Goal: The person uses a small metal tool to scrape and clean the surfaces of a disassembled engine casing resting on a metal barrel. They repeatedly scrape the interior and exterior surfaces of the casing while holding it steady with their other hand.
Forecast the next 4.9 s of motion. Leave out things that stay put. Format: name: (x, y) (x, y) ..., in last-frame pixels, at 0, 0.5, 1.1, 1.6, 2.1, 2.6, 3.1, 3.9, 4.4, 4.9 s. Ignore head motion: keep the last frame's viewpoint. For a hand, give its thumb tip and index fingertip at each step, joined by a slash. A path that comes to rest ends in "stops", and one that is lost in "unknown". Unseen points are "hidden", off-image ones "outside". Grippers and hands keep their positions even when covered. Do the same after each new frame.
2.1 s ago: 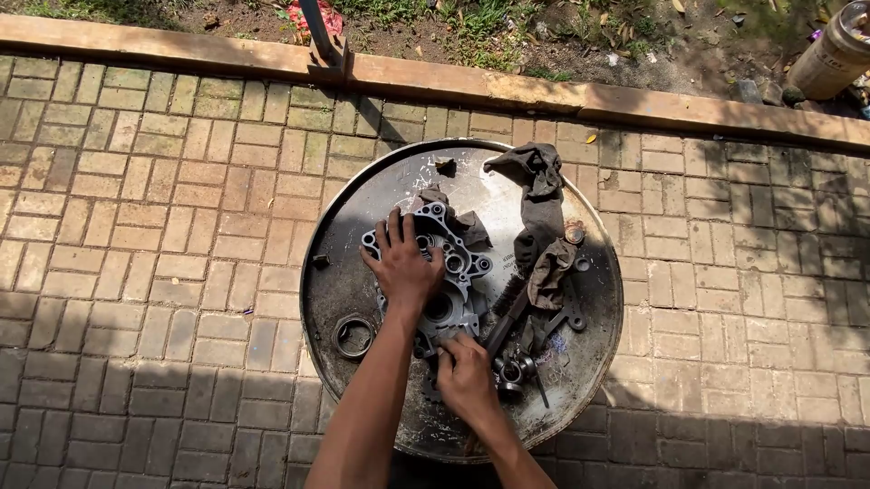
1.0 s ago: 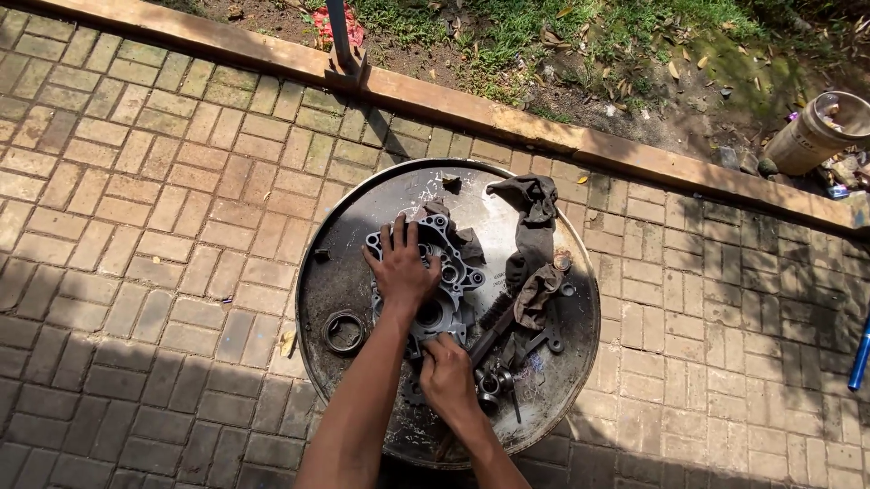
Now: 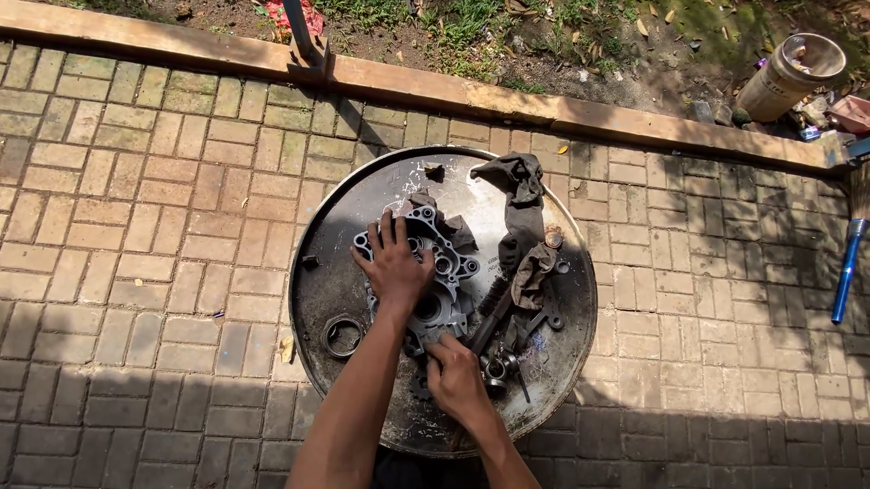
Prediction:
right hand: (432, 360)/(424, 345) (433, 359)/(424, 341) (424, 374)/(409, 364) (428, 345)/(422, 332) (431, 344)/(423, 333) (430, 345)/(424, 333) (430, 347)/(420, 337) (436, 369)/(433, 329) (429, 385)/(423, 337) (435, 335)/(430, 322)

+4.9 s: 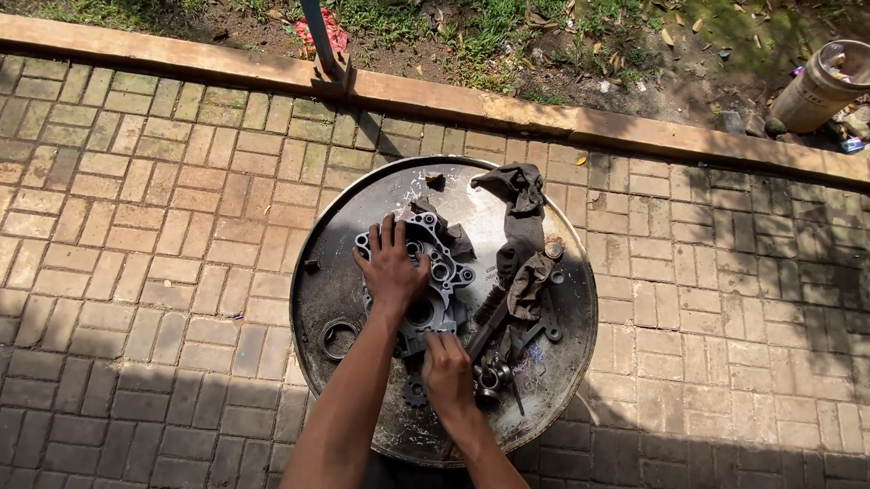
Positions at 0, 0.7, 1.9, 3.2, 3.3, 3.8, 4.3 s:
right hand: (429, 342)/(425, 330) (431, 347)/(422, 330) (429, 342)/(423, 328) (424, 353)/(415, 349) stops

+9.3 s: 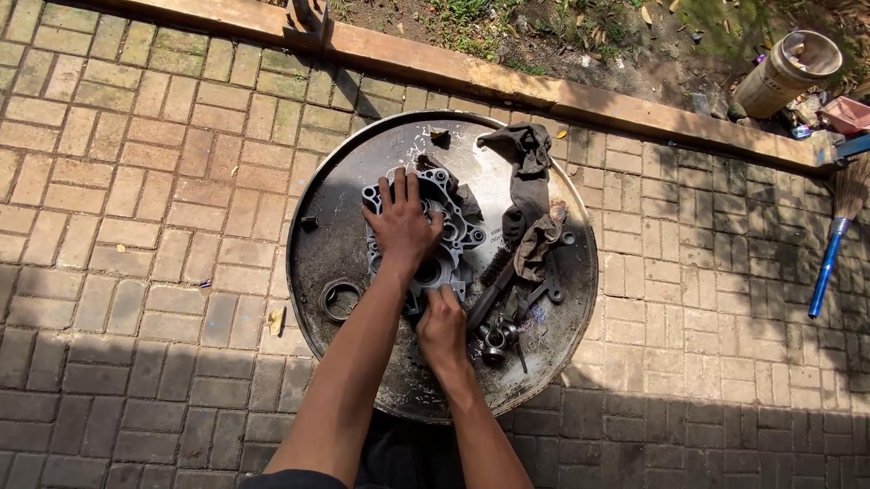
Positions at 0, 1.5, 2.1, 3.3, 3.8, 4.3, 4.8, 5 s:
left hand: (429, 220)/(412, 177) (429, 217)/(411, 174) (441, 212)/(413, 170) (448, 213)/(423, 169) (433, 218)/(421, 176) (432, 218)/(420, 175) (446, 209)/(422, 167) (445, 208)/(422, 167)
right hand: (430, 301)/(419, 301) (429, 312)/(418, 302) (434, 324)/(428, 308) (440, 315)/(432, 298) (427, 300)/(418, 292) (417, 316)/(411, 309) (432, 304)/(424, 296) (432, 322)/(426, 301)

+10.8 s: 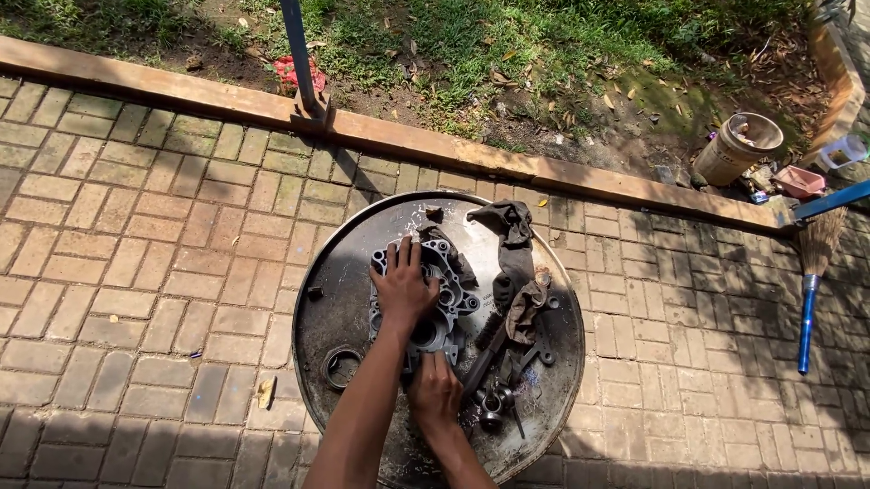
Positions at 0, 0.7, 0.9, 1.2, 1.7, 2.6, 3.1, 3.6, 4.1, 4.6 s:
small flat grey scraping tool: (432, 352) (436, 356) (436, 363) (441, 362) (437, 360) (436, 363) (434, 363) (427, 372) (434, 363) (426, 365)
right hand: (427, 361)/(421, 358) (426, 366)/(423, 361) (427, 377)/(424, 365) (431, 376)/(428, 367) (428, 367)/(427, 358) (426, 375)/(421, 364) (424, 373)/(419, 361) (416, 385)/(413, 371) (421, 374)/(419, 362) (419, 372)/(417, 362)

